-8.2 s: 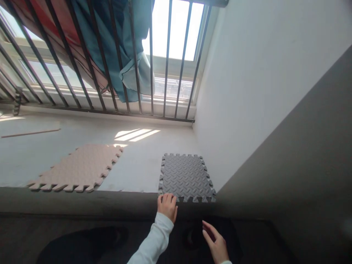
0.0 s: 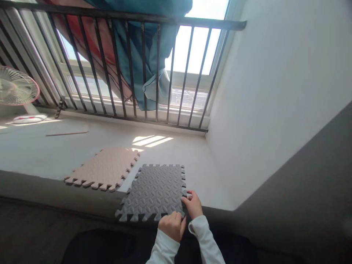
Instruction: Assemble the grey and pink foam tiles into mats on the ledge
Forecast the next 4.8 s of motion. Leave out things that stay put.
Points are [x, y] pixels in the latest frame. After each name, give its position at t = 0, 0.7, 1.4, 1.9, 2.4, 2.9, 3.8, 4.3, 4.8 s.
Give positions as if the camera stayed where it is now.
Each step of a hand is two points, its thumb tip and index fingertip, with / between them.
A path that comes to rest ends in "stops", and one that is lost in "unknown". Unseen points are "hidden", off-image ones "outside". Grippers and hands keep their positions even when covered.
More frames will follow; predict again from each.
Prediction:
grey foam tile: [156, 191] [184, 190] [191, 185] [199, 183] stops
pink foam tile: [106, 167] [106, 167] [106, 167] [106, 167] [106, 167] [106, 167] [106, 167] [106, 167] [113, 164]
left hand: [183, 216]/[180, 221] [171, 220]/[179, 209] [174, 208]/[181, 203] [185, 205]/[190, 199] [186, 205]/[191, 198] [185, 204]/[191, 198] [189, 214]/[191, 200] [179, 193]/[181, 182] [121, 178]/[126, 181]
right hand: [183, 197]/[185, 191] [217, 209]/[215, 201] [210, 214]/[207, 201] [219, 210]/[215, 200] [220, 209]/[216, 200] [220, 209]/[215, 200] [205, 199]/[208, 190] [199, 201]/[202, 188] [199, 201]/[200, 187]

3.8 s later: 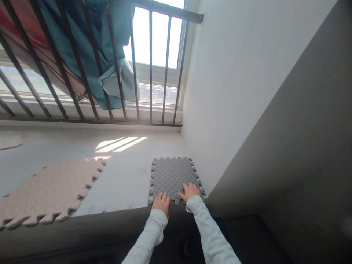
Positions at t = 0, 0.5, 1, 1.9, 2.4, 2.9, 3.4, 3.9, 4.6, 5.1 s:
pink foam tile: [55, 188] [55, 188] [55, 188] [100, 184] [123, 183] stops
left hand: [166, 214]/[168, 198] [154, 196]/[156, 184] [77, 199]/[86, 199] unknown

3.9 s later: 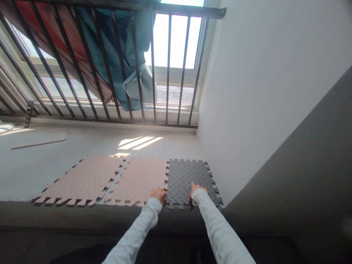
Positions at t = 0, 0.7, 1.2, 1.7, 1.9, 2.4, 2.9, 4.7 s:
left hand: [165, 198]/[166, 199] [168, 201]/[169, 195] [168, 195]/[165, 186] [168, 185]/[167, 180] [170, 180]/[169, 174] [174, 175]/[170, 171] [176, 172]/[171, 167] [122, 191]/[125, 187]

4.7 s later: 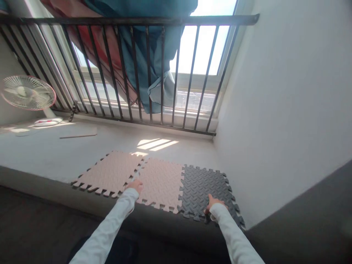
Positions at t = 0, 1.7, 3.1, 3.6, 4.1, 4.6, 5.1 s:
pink foam tile: [110, 172] [196, 172] [202, 156] stops
left hand: [140, 188]/[142, 186] [176, 186]/[175, 177] [187, 165]/[185, 162] [190, 171]/[188, 165] [193, 173]/[190, 166] [197, 173]/[194, 167] [202, 175]/[200, 168]

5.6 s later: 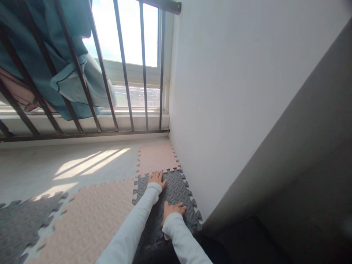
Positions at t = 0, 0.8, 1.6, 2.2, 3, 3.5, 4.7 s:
grey foam tile: [20, 226] [20, 226] [20, 226] [20, 226] [20, 226] outside [108, 173]
left hand: [165, 180]/[162, 172] [178, 179]/[173, 170] [183, 179]/[180, 170] [158, 176]/[154, 174] [43, 259]/[40, 243] outside [136, 175]/[137, 173]
right hand: [162, 225]/[168, 204] [166, 204]/[175, 207] unknown

